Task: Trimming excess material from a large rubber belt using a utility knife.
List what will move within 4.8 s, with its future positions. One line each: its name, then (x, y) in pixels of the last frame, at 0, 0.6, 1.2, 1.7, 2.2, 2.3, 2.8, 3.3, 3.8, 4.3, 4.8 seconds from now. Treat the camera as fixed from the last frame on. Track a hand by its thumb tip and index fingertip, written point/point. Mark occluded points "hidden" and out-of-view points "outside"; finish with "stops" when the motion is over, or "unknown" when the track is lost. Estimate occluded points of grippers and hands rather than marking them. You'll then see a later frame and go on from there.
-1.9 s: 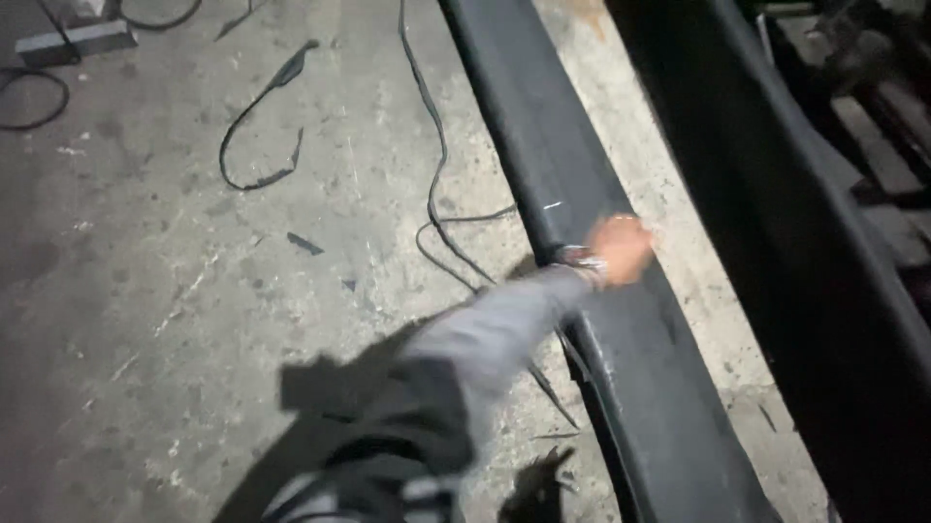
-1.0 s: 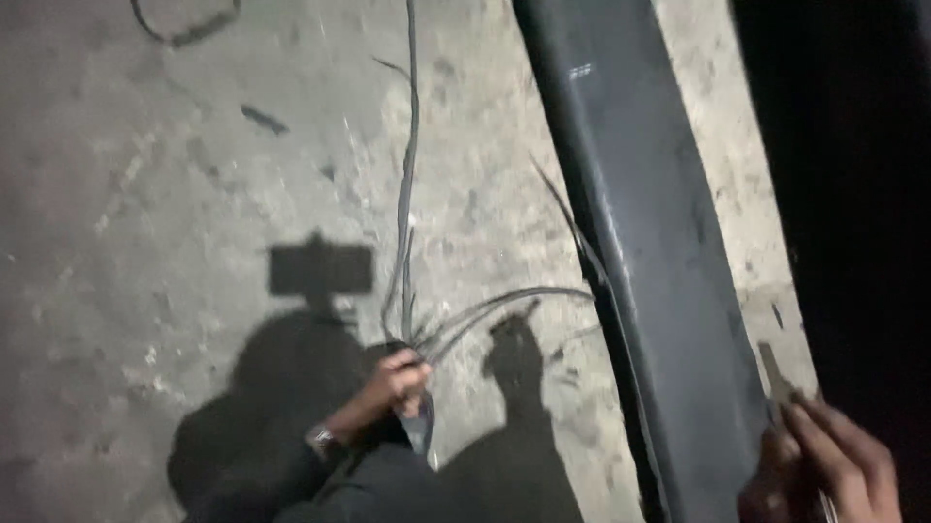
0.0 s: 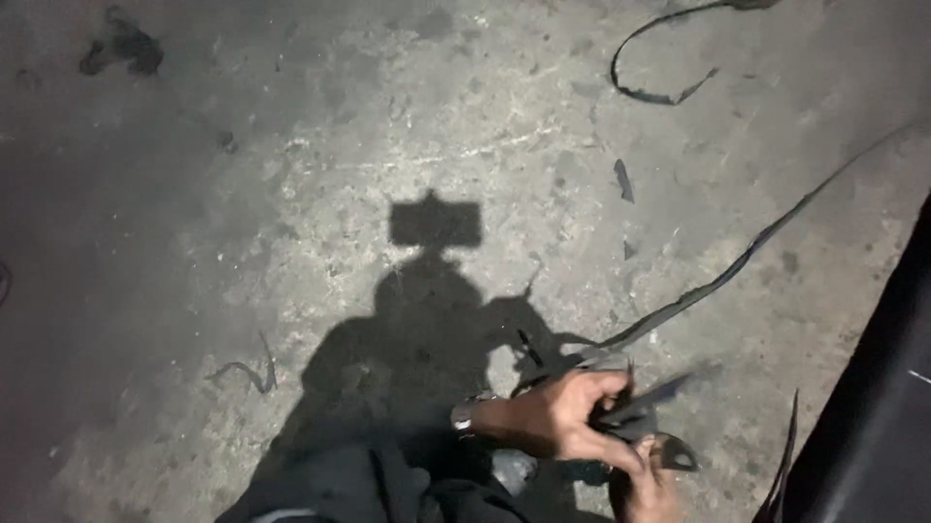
bunch of black rubber strips: (618, 407) (549, 380) (569, 399) (579, 400) (566, 423) (537, 388) (480, 255) (578, 413) (589, 415) (396, 308) hidden
metal utility knife: outside (552, 402) (582, 422) (589, 426) (604, 417) (590, 429) (581, 408) (635, 432) (674, 440) outside outside
left hand: (627, 467)/(629, 440) (538, 324)/(553, 314) (570, 408)/(605, 406) (564, 458)/(597, 419) (546, 421)/(577, 396) (530, 400)/(562, 383) (493, 266)/(498, 258) (562, 441)/(597, 397) (589, 434)/(592, 414) (393, 331)/(390, 290) (376, 267)/(351, 236)

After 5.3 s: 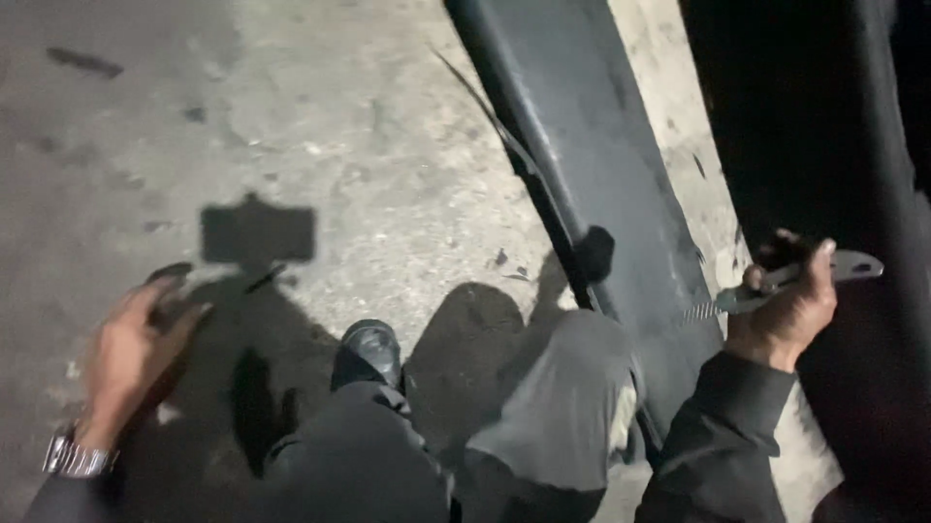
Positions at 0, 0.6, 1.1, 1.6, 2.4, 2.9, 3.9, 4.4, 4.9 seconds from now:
metal utility knife: (786, 282) (675, 360) (685, 333) (780, 315) (590, 138) (603, 136) (625, 117) (646, 84) (638, 99)
left hand: (199, 319)/(164, 285) (480, 217)/(471, 201) (478, 147)/(468, 153) (505, 120)/(499, 130) (517, 143)/(509, 137) (524, 146)/(524, 152) (516, 156)/(524, 167) unknown
right hand: (827, 254)/(795, 247) (729, 346)/(681, 336) (738, 333)/(685, 324) (760, 303)/(749, 293) (579, 128)/(575, 118) (576, 139)/(578, 132) (584, 127)/(590, 131) (619, 116)/(613, 102) (595, 123)/(593, 118)

